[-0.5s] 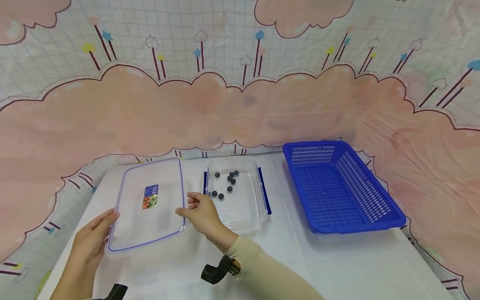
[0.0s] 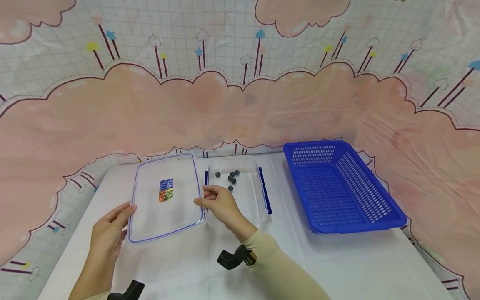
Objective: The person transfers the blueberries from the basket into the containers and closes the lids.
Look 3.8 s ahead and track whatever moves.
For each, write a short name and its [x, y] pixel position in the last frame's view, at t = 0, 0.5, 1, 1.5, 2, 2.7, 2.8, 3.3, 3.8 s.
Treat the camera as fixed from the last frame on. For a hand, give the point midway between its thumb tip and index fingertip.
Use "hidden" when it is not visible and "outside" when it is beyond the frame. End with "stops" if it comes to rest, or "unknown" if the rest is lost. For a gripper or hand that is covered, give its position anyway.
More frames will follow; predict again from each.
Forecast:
clear plastic lid with blue rim: [166, 197] [190, 193] [209, 189] [222, 185] [231, 185] stops
left hand: [129, 203] [153, 198] [174, 192] [187, 190] [199, 191] [203, 192] stops
right hand: [193, 194] [216, 192] [232, 188] [245, 187] [254, 187] stops

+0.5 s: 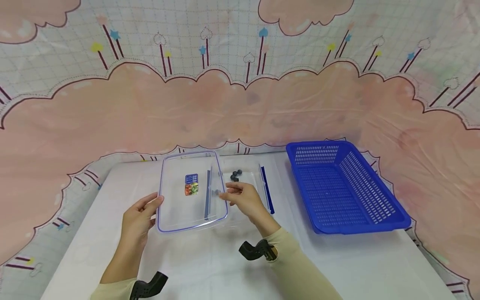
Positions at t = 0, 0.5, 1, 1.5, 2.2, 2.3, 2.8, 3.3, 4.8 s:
clear plastic lid with blue rim: [192, 191] [210, 186] [224, 183] [233, 183] [237, 185] stops
left hand: [156, 195] [176, 189] [189, 188] [201, 189] [205, 190] stops
right hand: [218, 189] [234, 186] [247, 185] [255, 186] [259, 188] stops

